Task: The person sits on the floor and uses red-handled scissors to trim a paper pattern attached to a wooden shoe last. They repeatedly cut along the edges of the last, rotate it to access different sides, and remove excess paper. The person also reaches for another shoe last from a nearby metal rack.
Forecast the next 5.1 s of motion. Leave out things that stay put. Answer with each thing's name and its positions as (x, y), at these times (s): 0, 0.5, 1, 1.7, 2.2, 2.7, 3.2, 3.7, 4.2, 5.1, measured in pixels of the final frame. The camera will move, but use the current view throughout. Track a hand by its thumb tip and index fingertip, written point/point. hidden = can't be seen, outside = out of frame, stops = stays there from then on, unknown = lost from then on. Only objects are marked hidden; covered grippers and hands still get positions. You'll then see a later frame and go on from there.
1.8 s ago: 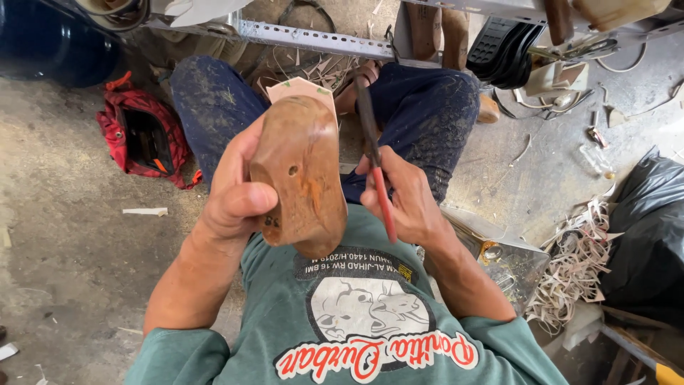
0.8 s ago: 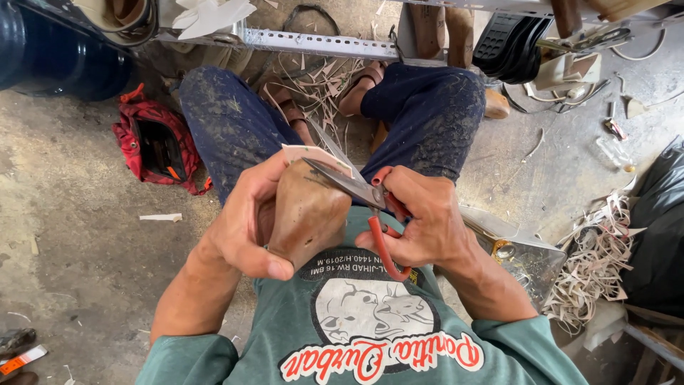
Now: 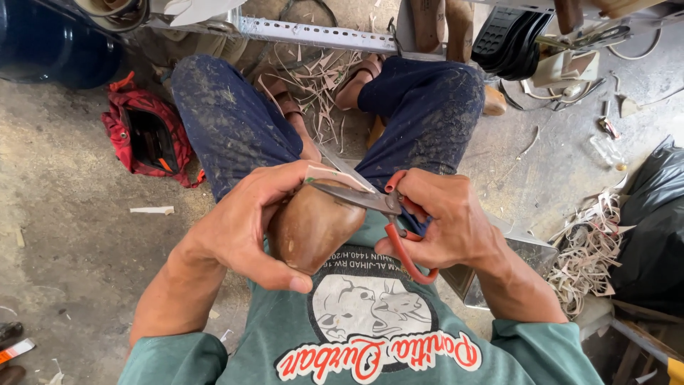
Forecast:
wooden shoe last with paper pattern: (315, 222) (321, 234) (328, 237) (360, 151) (246, 70) (250, 84) (250, 90) (252, 94) (255, 94) (265, 98)
red-handled scissors: (388, 205) (402, 216) (407, 218) (456, 79) (368, 147) (363, 150) (368, 163) (369, 172) (367, 175) (370, 185)
left hand: (311, 284)/(351, 184) (319, 295)/(359, 199) (324, 290)/(350, 207) (325, 227)/(329, 158) (227, 99)/(269, 60) (244, 115)/(278, 80) (242, 129)/(278, 91) (248, 144)/(280, 105) (263, 156)/(279, 105) (240, 131)/(276, 90)
right hand: (375, 248)/(420, 216) (394, 259)/(423, 224) (401, 243)/(430, 227) (438, 102)/(423, 102) (345, 178)/(352, 158) (338, 182)/(341, 163) (347, 192)/(359, 183) (349, 207)/(358, 197) (351, 213)/(359, 203) (359, 218)/(370, 216)

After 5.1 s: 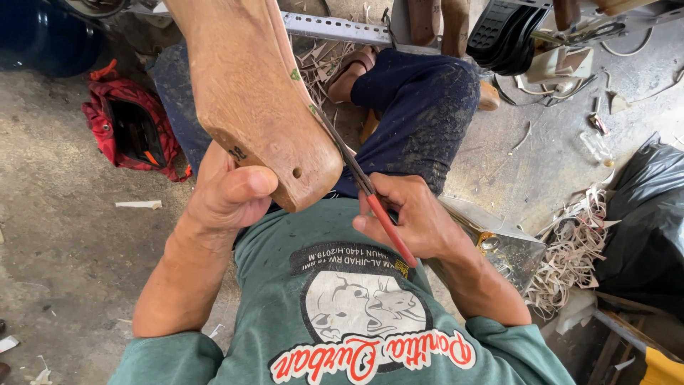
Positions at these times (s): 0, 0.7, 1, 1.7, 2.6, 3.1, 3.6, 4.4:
wooden shoe last with paper pattern: (254, 94) (260, 96) (261, 106) (269, 119) (275, 125) (285, 125) (289, 129) (297, 134)
red-handled scissors: (363, 184) (364, 188) (368, 194) (359, 195) (361, 201) (364, 199) (366, 201) (372, 198)
left hand: (228, 128)/(266, 85) (221, 113)/(277, 84) (214, 109)/(278, 86) (248, 101)/(284, 72) (256, 115)/(294, 93) (271, 121)/(302, 95) (273, 125)/(305, 99) (283, 132)/(318, 115)
right hand: (353, 218)/(364, 215) (353, 217)/(365, 220) (361, 217)/(376, 225) (351, 225)/(377, 232) (350, 227)/(381, 234) (354, 219)/(373, 230) stops

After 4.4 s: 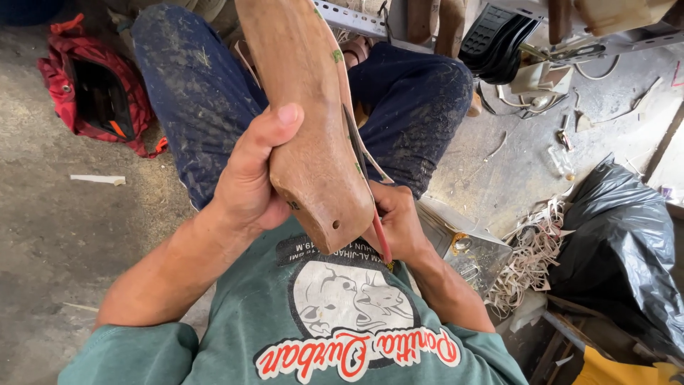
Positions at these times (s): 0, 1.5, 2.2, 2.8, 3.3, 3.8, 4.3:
wooden shoe last with paper pattern: (308, 118) (317, 129) (326, 133) (326, 141) (336, 89) (319, 81) (295, 70)
red-handled scissors: (369, 192) (369, 149) (375, 151) (383, 158) (403, 154) (410, 148) (408, 149)
left hand: (295, 113)/(329, 100) (317, 131)/(340, 120) (327, 150)/(344, 114) (326, 159)/(347, 124) (310, 129)/(336, 28) (268, 68)/(306, 38) (232, 38)/(299, 31)
right hand: (353, 209)/(369, 222) (354, 190)/(367, 202) (355, 176)/(380, 192) (360, 180)/(385, 197) (372, 188)/(351, 160) (383, 160)/(373, 151) (378, 160)/(375, 159)

